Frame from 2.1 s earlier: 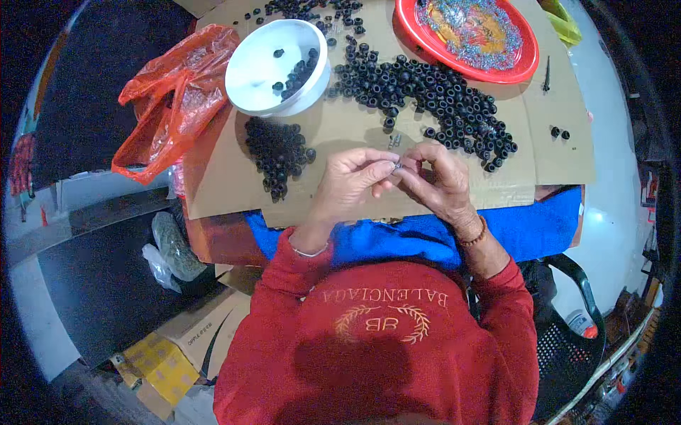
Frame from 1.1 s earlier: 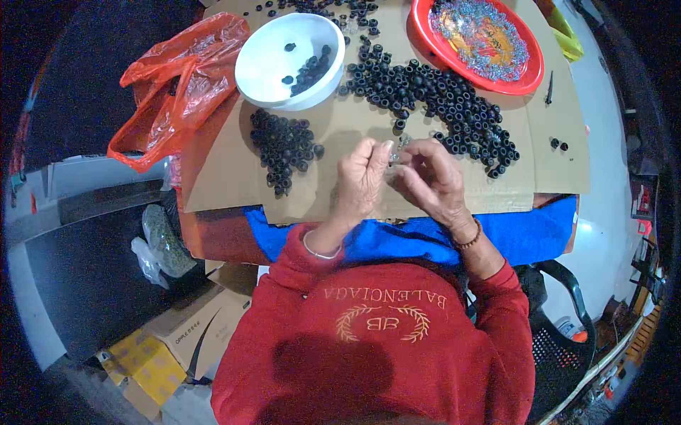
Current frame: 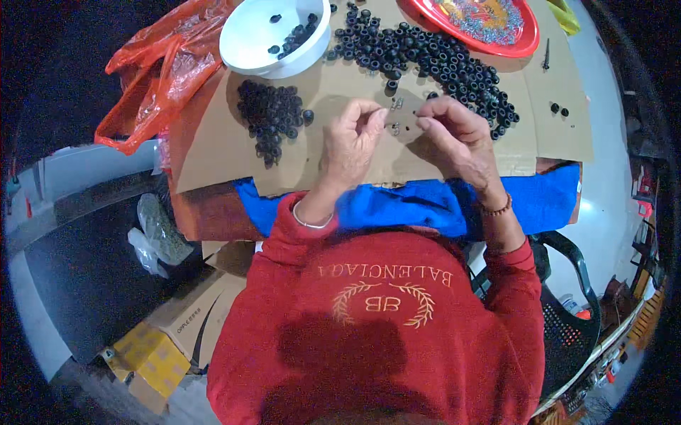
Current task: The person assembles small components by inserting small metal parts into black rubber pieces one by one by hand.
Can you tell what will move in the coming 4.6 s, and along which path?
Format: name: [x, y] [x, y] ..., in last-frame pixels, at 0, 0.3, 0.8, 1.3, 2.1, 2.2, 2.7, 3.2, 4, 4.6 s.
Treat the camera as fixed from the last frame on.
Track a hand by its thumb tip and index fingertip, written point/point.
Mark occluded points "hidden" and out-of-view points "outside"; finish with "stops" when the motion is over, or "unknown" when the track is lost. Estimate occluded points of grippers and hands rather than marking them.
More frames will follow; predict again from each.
black rubber barrel piece: hidden hidden hidden hidden hidden hidden hidden [409, 80] [373, 114] [349, 99]
small metal spring: [415, 114] hidden hidden hidden [391, 114] [392, 115] hidden hidden hidden hidden
left hand: [382, 115]/[377, 116] [381, 128]/[375, 121] [388, 113]/[383, 101] [381, 113]/[378, 106] [379, 114]/[383, 109] [380, 116]/[382, 110] [379, 122]/[374, 115] [378, 114]/[371, 108] [365, 119]/[376, 105] [336, 103]/[348, 87]
right hand: [424, 124]/[422, 121] [441, 143]/[442, 136] [415, 120]/[414, 105] [435, 120]/[434, 108] [397, 121]/[398, 116] [398, 124]/[399, 120] [406, 116]/[405, 104] [414, 89]/[415, 80] [410, 313]/[408, 332] [375, 395]/[361, 388]

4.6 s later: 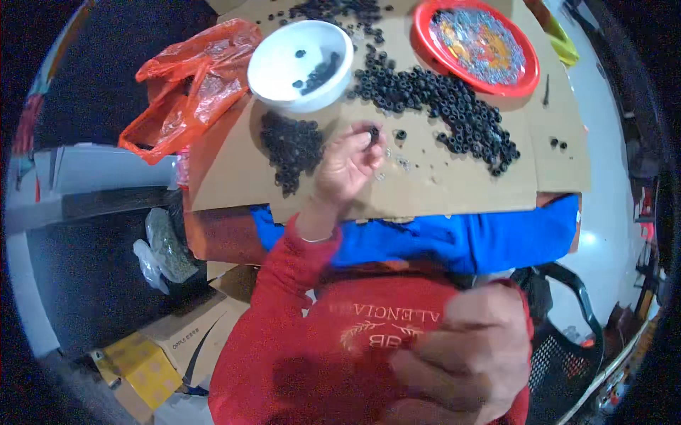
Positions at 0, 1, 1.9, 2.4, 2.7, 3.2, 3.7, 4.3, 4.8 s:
black rubber barrel piece: [372, 135] [371, 132] [393, 147] [396, 153] [398, 153] [405, 172] [402, 165] stops
left hand: [361, 137]/[373, 123] [363, 132]/[369, 123] [379, 147]/[390, 137] [383, 152]/[395, 145] [386, 152]/[397, 146] [393, 166]/[402, 160] [389, 161]/[400, 158] stops
right hand: [385, 408]/[374, 399] [400, 164]/[402, 160] [405, 156]/[407, 152] [409, 159]/[413, 154] [408, 160]/[413, 156] [423, 165]/[428, 156] [452, 146]/[446, 128] [429, 125]/[427, 118] [435, 151]/[433, 137]

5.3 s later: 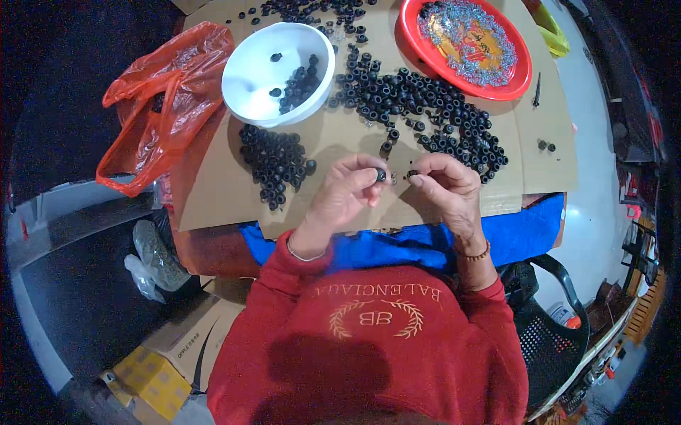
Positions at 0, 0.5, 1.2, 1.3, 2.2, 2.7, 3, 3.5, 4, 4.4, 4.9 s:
black rubber barrel piece: [380, 175] [387, 177] [386, 178] [386, 178] [396, 213] [392, 190] [344, 153] hidden hidden hidden hidden
black rubber barrel piece: [386, 148] [386, 148] [386, 148] [386, 148] [386, 148] [386, 148] [386, 148] [386, 148] [384, 148] [363, 144] [364, 155]
small black plug: [412, 174] [402, 182] [394, 180] [393, 181] [402, 213] hidden hidden hidden hidden hidden hidden
left hand: [368, 173]/[378, 164] [372, 175]/[382, 166] [373, 173]/[382, 168] [373, 175]/[382, 168] [392, 208]/[393, 208] [385, 193]/[386, 191] [338, 152]/[340, 144] [295, 92]/[284, 83] [385, 154]/[385, 141] [361, 153]/[363, 136] [359, 160]/[364, 143]
right hand: [416, 182]/[415, 170] [406, 189]/[406, 181] [399, 187]/[403, 180] [399, 189]/[403, 182] [400, 222]/[411, 206] [393, 203]/[401, 191] [400, 138]/[407, 129] [402, 129]/[408, 128] [411, 181]/[415, 170] [407, 178]/[408, 167] [397, 184]/[394, 173]

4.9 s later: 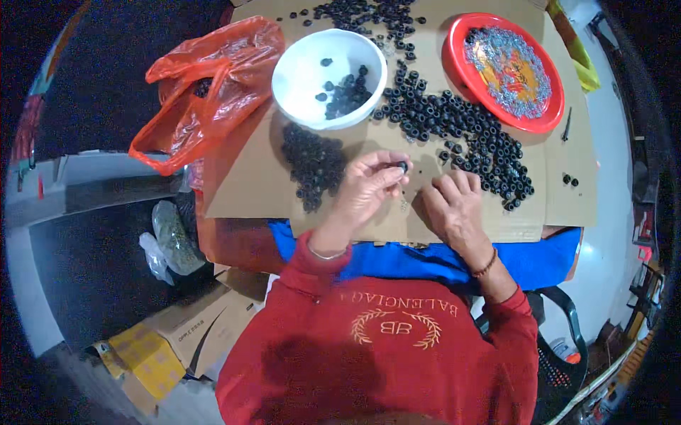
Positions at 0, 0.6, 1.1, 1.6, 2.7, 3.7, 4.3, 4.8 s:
black rubber barrel piece: [401, 168] [397, 171] [405, 176] [410, 185] [409, 185] [418, 212] [406, 189] [412, 188]
left hand: [395, 172]/[402, 156] [386, 174]/[400, 157] [393, 177]/[404, 162] [399, 183]/[410, 172] [398, 181]/[410, 173] [410, 204]/[415, 199] [394, 187]/[405, 178] [400, 185]/[408, 176]
right hand: [427, 200]/[426, 189] [424, 198]/[427, 190] [423, 199]/[428, 191] [427, 203]/[426, 194] [425, 203]/[430, 194] [418, 223]/[431, 212] [472, 164]/[474, 157] [451, 144]/[453, 136]

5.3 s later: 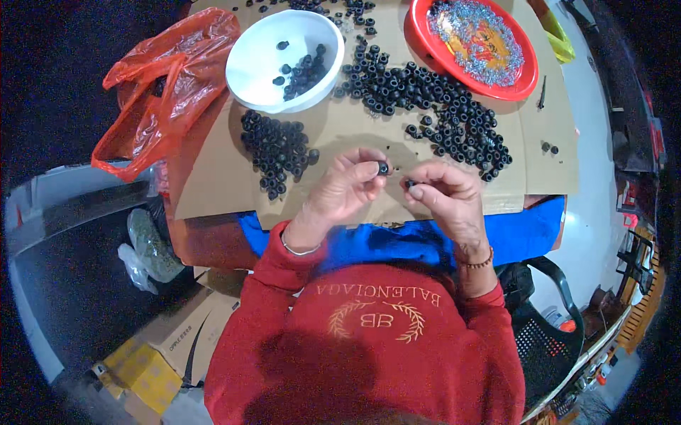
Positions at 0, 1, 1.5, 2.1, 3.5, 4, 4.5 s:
black rubber barrel piece: [382, 168] [386, 176] [384, 174] [390, 178] [397, 217] [402, 209] [396, 193]
small black plug: [411, 185] [405, 181] [413, 173] [410, 186] [401, 216] [405, 210] [401, 193]
left hand: [368, 165]/[376, 156] [372, 173]/[381, 164] [370, 173]/[379, 164] [378, 177]/[385, 167] [391, 212]/[390, 211] [395, 210]/[393, 211] [389, 185]/[398, 188]
right hand: [414, 190]/[411, 175] [411, 189]/[413, 181] [419, 178]/[413, 168] [414, 194]/[419, 185] [395, 227]/[405, 209] [394, 225]/[404, 208] [396, 207]/[400, 188]

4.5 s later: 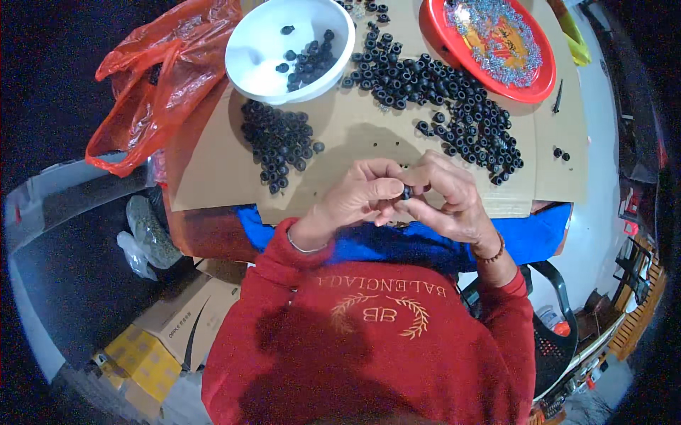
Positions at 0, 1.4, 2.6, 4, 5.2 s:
black rubber barrel piece: [405, 192] [411, 188] [407, 196] [387, 167] hidden
left hand: [399, 183]/[407, 187] [402, 182]/[408, 189] [401, 190]/[409, 199] [375, 164]/[382, 156] [321, 96]/[317, 79]
right hand: [404, 206]/[410, 187] [419, 201]/[425, 197] [405, 206]/[408, 200] [421, 179]/[422, 156] [421, 141]/[421, 130]

